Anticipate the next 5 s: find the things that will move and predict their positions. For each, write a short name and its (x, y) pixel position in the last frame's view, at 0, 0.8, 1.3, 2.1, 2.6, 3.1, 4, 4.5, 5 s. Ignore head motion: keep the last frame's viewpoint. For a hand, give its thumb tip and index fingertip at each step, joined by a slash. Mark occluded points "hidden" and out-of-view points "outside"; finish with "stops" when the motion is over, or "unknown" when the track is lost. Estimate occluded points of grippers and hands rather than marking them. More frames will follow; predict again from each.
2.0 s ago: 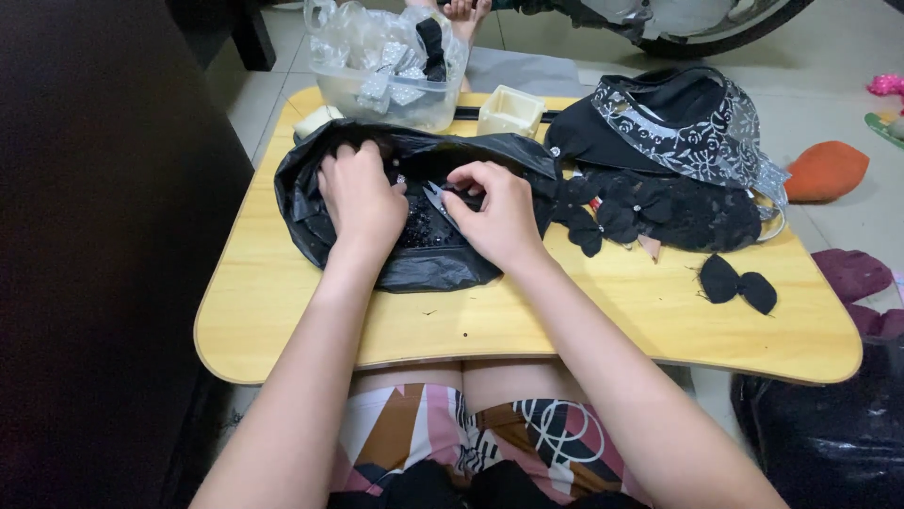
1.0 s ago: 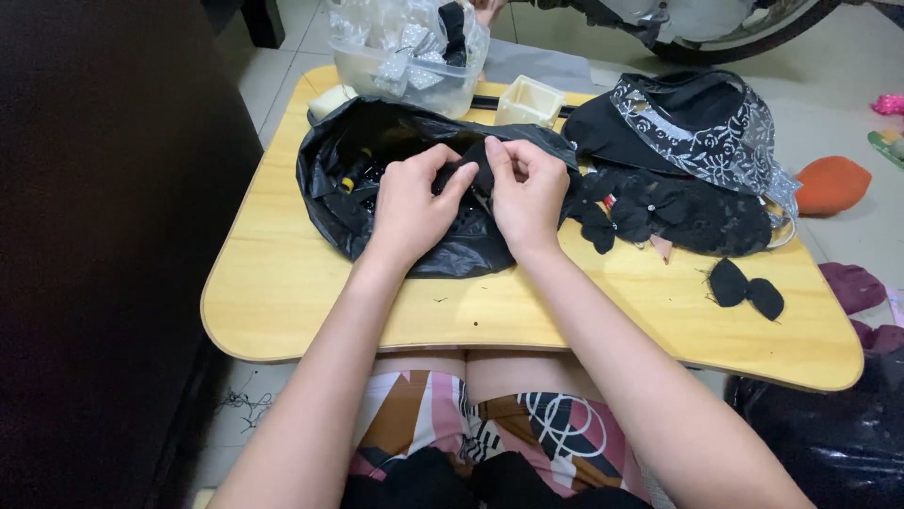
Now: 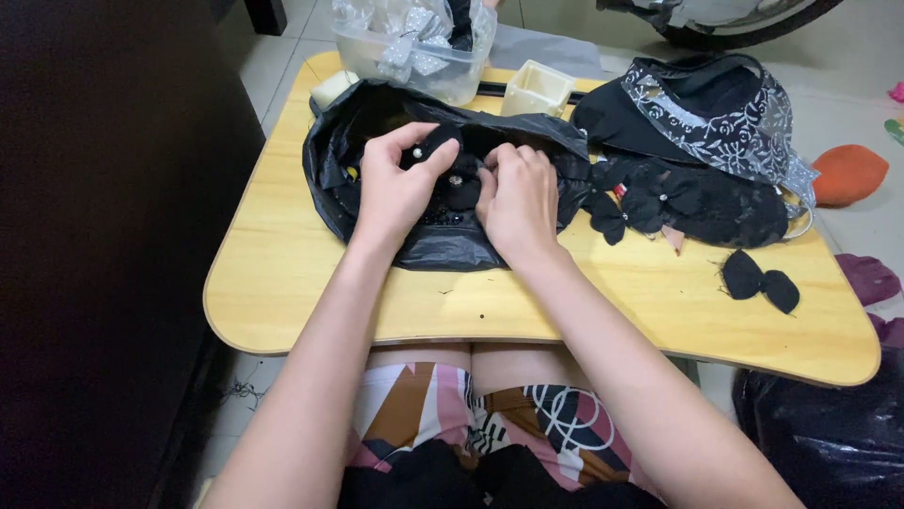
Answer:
small metal thread snips: (488, 179) (474, 163) (469, 164) (451, 162) (464, 157) (458, 159) (454, 159) (453, 160) (504, 138)
left hand: (456, 142)/(454, 127) (437, 142)/(439, 138) (440, 144)/(442, 141) (427, 150)/(433, 152) (445, 151)/(441, 157) (437, 154)/(441, 162) (433, 158)/(440, 162) (433, 157)/(438, 166) (436, 150)/(444, 160)
right hand: (482, 170)/(490, 166) (461, 161)/(468, 169) (460, 163)/(467, 165) (458, 176)/(463, 176) (459, 165)/(470, 167) (460, 170)/(470, 168) (454, 169)/(465, 170) (457, 170)/(465, 165) (501, 141)/(510, 146)

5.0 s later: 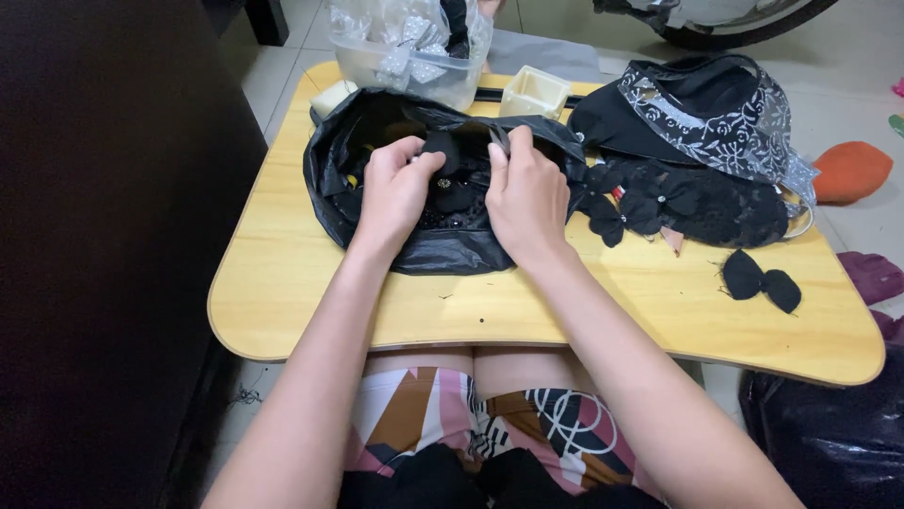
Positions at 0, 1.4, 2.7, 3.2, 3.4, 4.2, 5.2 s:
small metal thread snips: (500, 143) hidden (488, 180) (488, 147) (480, 159) (473, 164) (481, 161)
black fabric bow with pearl center: (431, 153) (468, 140) (421, 144) (431, 162) (439, 173) (446, 162) (439, 155)
left hand: (433, 156)/(441, 166) (453, 151)/(445, 153) (400, 134)/(409, 134) (408, 141)/(418, 148) (423, 143)/(429, 160) (457, 163)/(454, 159) (440, 154)/(444, 147)
right hand: (497, 147)/(506, 151) (461, 135)/(463, 146) (496, 140)/(497, 147) (487, 146)/(491, 148) (465, 168)/(468, 157) (467, 170)/(476, 175) (469, 162)/(482, 168)

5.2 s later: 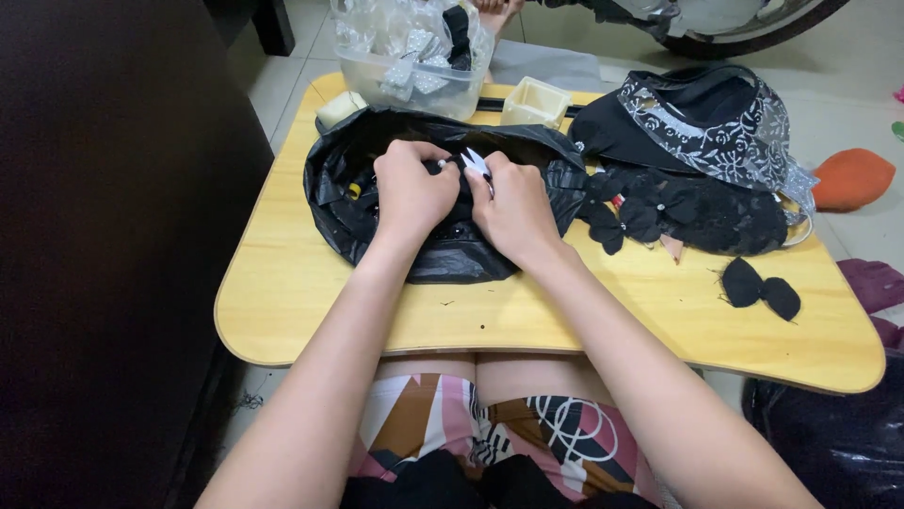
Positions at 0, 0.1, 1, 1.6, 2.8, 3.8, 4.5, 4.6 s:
small metal thread snips: (482, 170) (480, 170) (476, 166) (485, 169) (509, 155) (500, 191) stops
black fabric bow with pearl center: (441, 164) (439, 166) (452, 170) (439, 163) (441, 172) (434, 160) (453, 152) (462, 155)
left hand: (441, 163)/(446, 156) (441, 164)/(447, 157) (459, 171)/(463, 160) (441, 159)/(445, 148) (448, 169)/(451, 162) (437, 155)/(435, 143) (458, 138)/(443, 129) (475, 144)/(454, 131)
right hand: (470, 170)/(482, 177) (469, 171)/(482, 177) (469, 170)/(482, 180) (474, 167)/(480, 181) (508, 154)/(519, 167) (503, 140)/(495, 138) (545, 136)/(527, 144) (513, 133)/(521, 133)

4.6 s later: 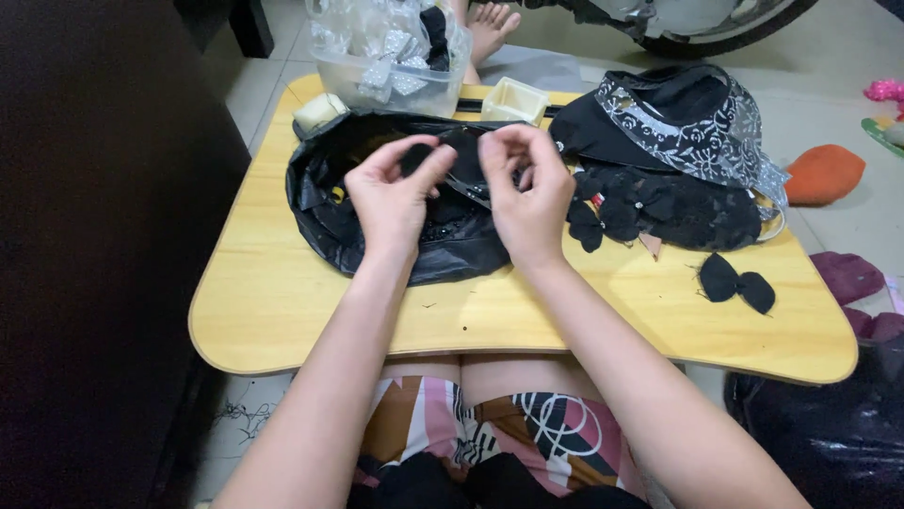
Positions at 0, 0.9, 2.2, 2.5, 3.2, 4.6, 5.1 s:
small metal thread snips: (472, 194) (472, 194) hidden hidden hidden (490, 185) (461, 177)
black fabric bow with pearl center: (439, 157) (555, 109) hidden hidden hidden hidden hidden
black fabric bow with rhinestone center: (435, 198) (435, 198) (430, 191) (460, 170) (437, 176) (432, 192) (439, 199)
left hand: (452, 146)/(431, 133) (427, 149)/(432, 147) (415, 199)/(410, 188) (392, 187)/(391, 171) (428, 157)/(428, 153) (425, 157)/(427, 153) (431, 169)/(435, 170)
right hand: (488, 135)/(496, 134) (572, 127)/(566, 117) (445, 207)/(465, 193) (492, 154)/(492, 155) (455, 164)/(456, 180) (480, 185)/(499, 178) (469, 167)/(476, 183)

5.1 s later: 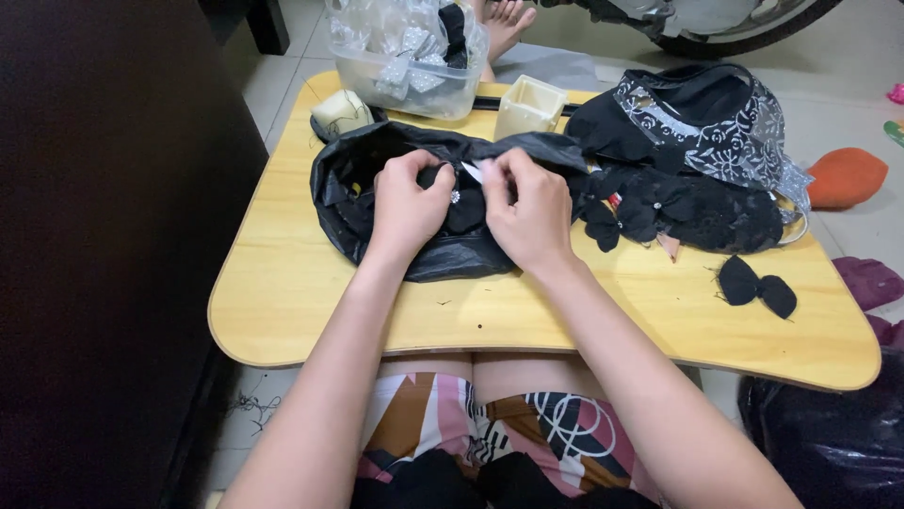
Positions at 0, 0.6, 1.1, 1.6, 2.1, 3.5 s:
small metal thread snips: (480, 174) (505, 150) (480, 177) (466, 170) (454, 167) (487, 201)
black fabric bow with rhinestone center: (455, 197) (439, 186) (435, 193) (438, 191) (439, 184) (491, 154)
left hand: (447, 166)/(452, 167) (438, 159)/(451, 162) (443, 165)/(454, 170) (442, 168)/(454, 173) (439, 164)/(449, 165) (427, 141)/(444, 153)
right hand: (487, 164)/(493, 180) (509, 132)/(529, 112) (472, 170)/(466, 166) (474, 177)/(467, 161) (469, 180)/(464, 167) (495, 144)/(500, 140)

